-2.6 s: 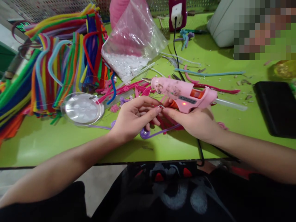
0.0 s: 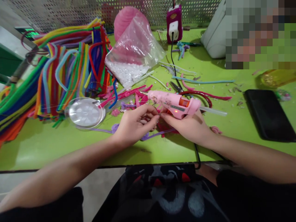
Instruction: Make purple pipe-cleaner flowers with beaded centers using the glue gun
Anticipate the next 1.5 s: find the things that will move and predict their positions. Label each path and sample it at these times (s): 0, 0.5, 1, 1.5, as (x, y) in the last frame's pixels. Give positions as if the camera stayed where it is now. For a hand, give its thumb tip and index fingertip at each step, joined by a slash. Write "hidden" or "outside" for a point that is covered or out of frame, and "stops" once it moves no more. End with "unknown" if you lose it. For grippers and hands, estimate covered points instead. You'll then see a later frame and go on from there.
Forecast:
right hand: (161, 112)/(158, 114) (160, 112)/(159, 110) (161, 113)/(161, 117) (162, 109)/(164, 112)

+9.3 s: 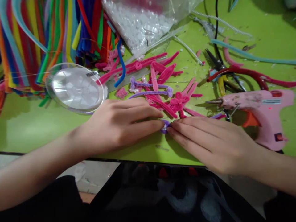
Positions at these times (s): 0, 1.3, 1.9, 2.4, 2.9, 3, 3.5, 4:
left hand: (154, 127)/(161, 126) (161, 123)/(166, 128) (159, 124)/(162, 127) (151, 136)/(161, 132) (153, 137)/(161, 131) stops
right hand: (184, 137)/(172, 132) (183, 126)/(178, 125) (186, 117)/(179, 122) (190, 142)/(176, 134) (183, 136)/(175, 131) (185, 136)/(175, 130) (192, 133)/(178, 130) (187, 138)/(176, 129)

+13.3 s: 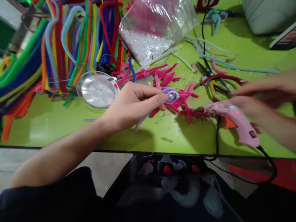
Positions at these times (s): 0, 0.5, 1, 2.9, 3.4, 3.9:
purple pipe-cleaner flower: (171, 96) (171, 96) (173, 99) (176, 98) (177, 96) (178, 96)
small pearl bead string: (173, 96) (174, 97) (176, 99) (177, 99) (178, 97) (180, 98)
left hand: (173, 99)/(165, 113) (178, 102)/(171, 112) (176, 104)/(171, 115) (183, 97)/(174, 119) (179, 97)/(175, 117) (188, 109)/(178, 116)

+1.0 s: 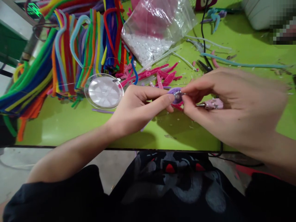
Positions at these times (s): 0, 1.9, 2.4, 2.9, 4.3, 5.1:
small pearl bead string: (178, 96) (179, 96) (180, 94) (182, 95) (181, 100) (183, 98)
left hand: (179, 100)/(174, 111) (185, 93)/(177, 114) (181, 93)/(178, 113) (190, 104)/(181, 112) (185, 99)/(181, 115) (193, 104)/(177, 112)
right hand: (185, 95)/(183, 97) (187, 102)/(182, 96) (182, 102)/(180, 99) (178, 105)/(187, 109) (187, 104)/(171, 88) (179, 102)/(184, 102)

